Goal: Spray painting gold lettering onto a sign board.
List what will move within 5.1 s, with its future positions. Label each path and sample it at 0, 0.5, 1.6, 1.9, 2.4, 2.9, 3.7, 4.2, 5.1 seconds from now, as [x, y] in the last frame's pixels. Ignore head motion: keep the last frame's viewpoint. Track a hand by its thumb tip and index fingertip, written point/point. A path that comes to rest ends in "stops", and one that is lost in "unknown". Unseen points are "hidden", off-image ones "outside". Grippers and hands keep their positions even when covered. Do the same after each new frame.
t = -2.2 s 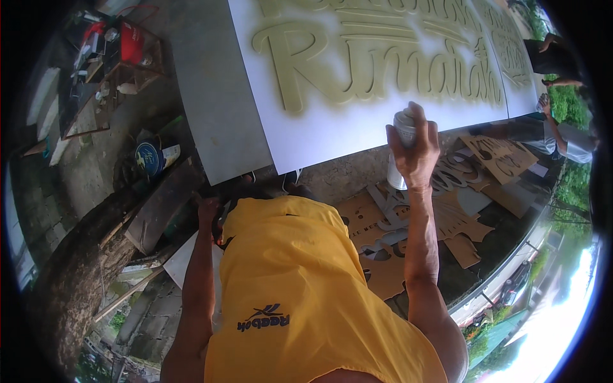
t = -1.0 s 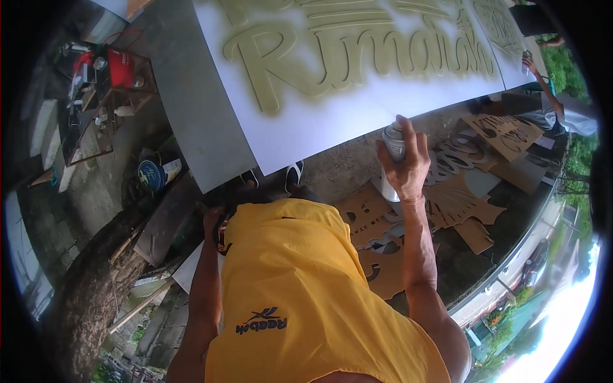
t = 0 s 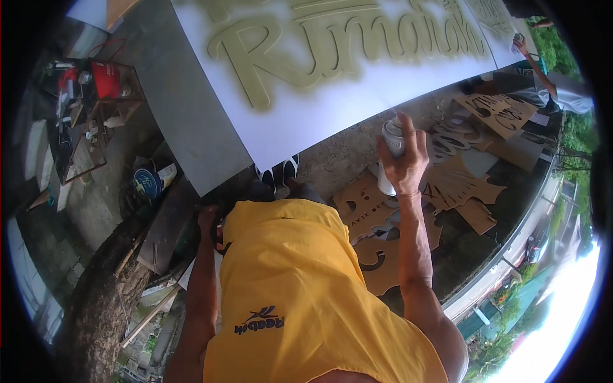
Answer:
silver spray paint can: [391, 155] [441, 200] [477, 210] [467, 175] [438, 135] [433, 110] [429, 130] [434, 92] [481, 177]
left hand: [216, 208]/[216, 208] [217, 199]/[220, 200] [208, 193]/[212, 194] [219, 195]/[225, 197] [244, 201]/[249, 201] [245, 213]/[252, 214] [247, 215]/[252, 217] [239, 200]/[241, 199] [250, 183]/[256, 186]
right hand: [380, 138]/[399, 112] [491, 210]/[487, 183] [504, 218]/[497, 179] [513, 180]/[502, 147] [434, 117]/[456, 95] [423, 91]/[442, 70] [418, 111]/[435, 88] [426, 74]/[448, 55] [521, 172]/[509, 149]

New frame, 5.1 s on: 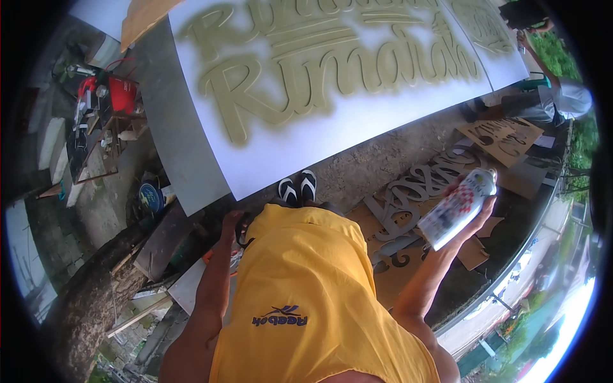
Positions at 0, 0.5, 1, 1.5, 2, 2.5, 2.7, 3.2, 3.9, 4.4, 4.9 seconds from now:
silver spray paint can: [458, 208] [439, 195] [402, 150] [404, 122] [410, 120] [419, 147] [423, 149] [409, 157] [509, 184] [492, 201] [485, 211]
left hand: [238, 208]/[245, 211] [236, 210]/[239, 213] [238, 216]/[245, 221] [241, 218]/[246, 221] [242, 223]/[244, 225] [238, 212]/[240, 212] [239, 212]/[241, 212] [240, 214]/[241, 214] [244, 213]/[247, 214] [243, 208]/[249, 212] [235, 209]/[239, 211]
right hand: [505, 199]/[492, 174] [460, 175]/[488, 166] [394, 132]/[415, 109] [392, 103]/[411, 80] [399, 101]/[416, 77] [412, 129]/[429, 108] [415, 131]/[432, 110] [401, 141]/[416, 117] [524, 183]/[521, 173] [511, 203]/[498, 177] [512, 221]/[498, 189]

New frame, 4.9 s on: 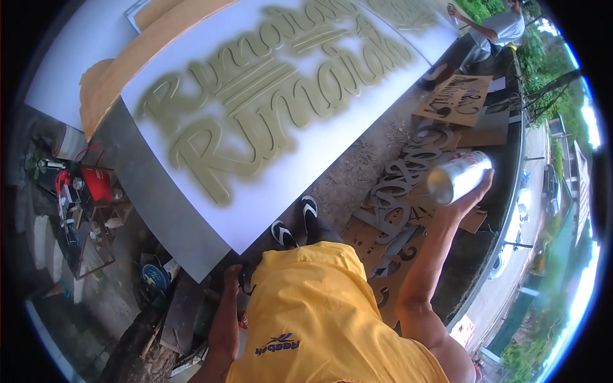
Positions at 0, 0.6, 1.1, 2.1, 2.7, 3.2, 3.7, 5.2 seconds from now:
silver spray paint can: [459, 177] [409, 143] [392, 120] [381, 103] [405, 116] [436, 82] [444, 135] [240, 57]
left hand: [239, 265]/[243, 266] [251, 265]/[255, 266] [282, 266]/[283, 266] [276, 267]/[280, 268] [281, 263]/[284, 264] [281, 259]/[282, 262] [277, 248]/[287, 248] [317, 264]/[318, 265]
right hand: [485, 173]/[462, 153] [399, 125]/[414, 100] [378, 110]/[383, 87] [366, 96]/[366, 72] [391, 108]/[393, 86] [445, 69]/[458, 60] [470, 107]/[451, 98] [218, 61]/[208, 33]

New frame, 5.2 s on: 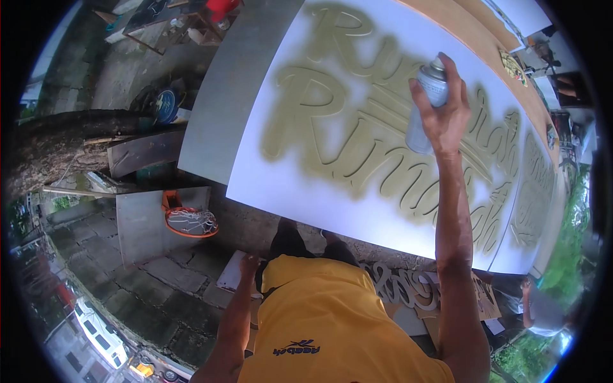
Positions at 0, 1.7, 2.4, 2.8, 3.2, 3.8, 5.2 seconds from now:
silver spray paint can: [427, 107] [485, 125] [356, 122] [346, 116] [336, 108] [343, 96] [471, 330]
left hand: [256, 256]/[256, 257] [248, 235]/[250, 234] [255, 249]/[256, 249] [241, 244]/[241, 246] [236, 237]/[238, 239] [233, 235]/[235, 238] [258, 215]/[260, 215]
right hand: [410, 82]/[439, 55] [518, 114]/[518, 91] [341, 107]/[354, 75] [332, 101]/[341, 70] [324, 95]/[329, 65] [326, 86]/[327, 57] [487, 340]/[491, 319]

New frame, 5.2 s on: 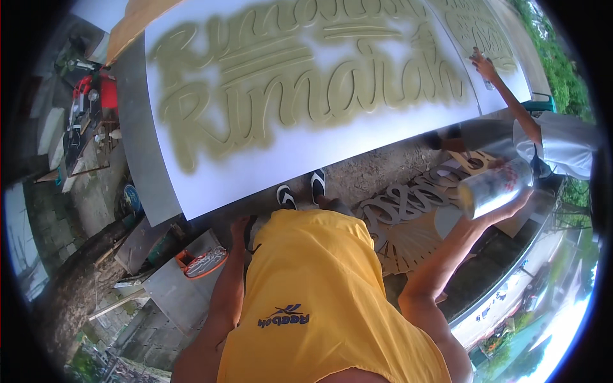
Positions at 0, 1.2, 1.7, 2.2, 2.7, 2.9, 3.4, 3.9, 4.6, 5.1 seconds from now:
silver spray paint can: [495, 189] [440, 173] [401, 131] [390, 139] [388, 162] [397, 169] [410, 142] [420, 161] [450, 195] [393, 187]
left hand: [245, 216]/[247, 215] [240, 225]/[246, 231] [241, 238]/[249, 240] [243, 242]/[250, 243] [245, 237]/[250, 238] [242, 237]/[249, 239] [241, 234]/[244, 235] [240, 233]/[247, 237] [243, 224]/[249, 226] [219, 227]/[223, 226]
right hand: [522, 189]/[510, 162] [445, 154]/[469, 133] [388, 113]/[406, 87] [376, 124]/[384, 96] [374, 153]/[379, 125] [383, 158]/[390, 131] [397, 128]/[409, 103] [408, 148]/[422, 124] [476, 187]/[467, 164] [392, 166]/[418, 154]

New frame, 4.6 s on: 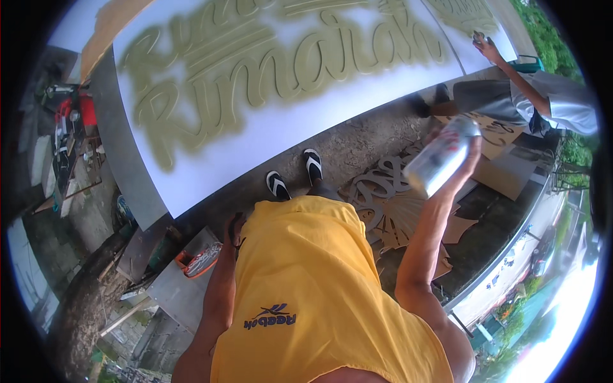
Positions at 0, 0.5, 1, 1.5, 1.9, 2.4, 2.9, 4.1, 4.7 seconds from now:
silver spray paint can: [443, 157] [378, 155] [367, 164] [374, 154] [318, 174] [301, 172] [394, 170] [397, 221] [307, 234]
left hand: [235, 213]/[242, 214] [212, 220]/[216, 218] [209, 226]/[213, 230] [212, 228]/[214, 224] [217, 232]/[216, 224] [212, 229]/[216, 235] [217, 227]/[221, 228] [156, 231]/[159, 235] [126, 150]/[123, 147]
right hand: [471, 145]/[458, 122] [373, 132]/[401, 116] [363, 142]/[390, 128] [366, 132]/[392, 115] [306, 161]/[320, 136] [286, 162]/[295, 136] [419, 167]/[429, 142] [454, 232]/[444, 133] [380, 265]/[406, 114]

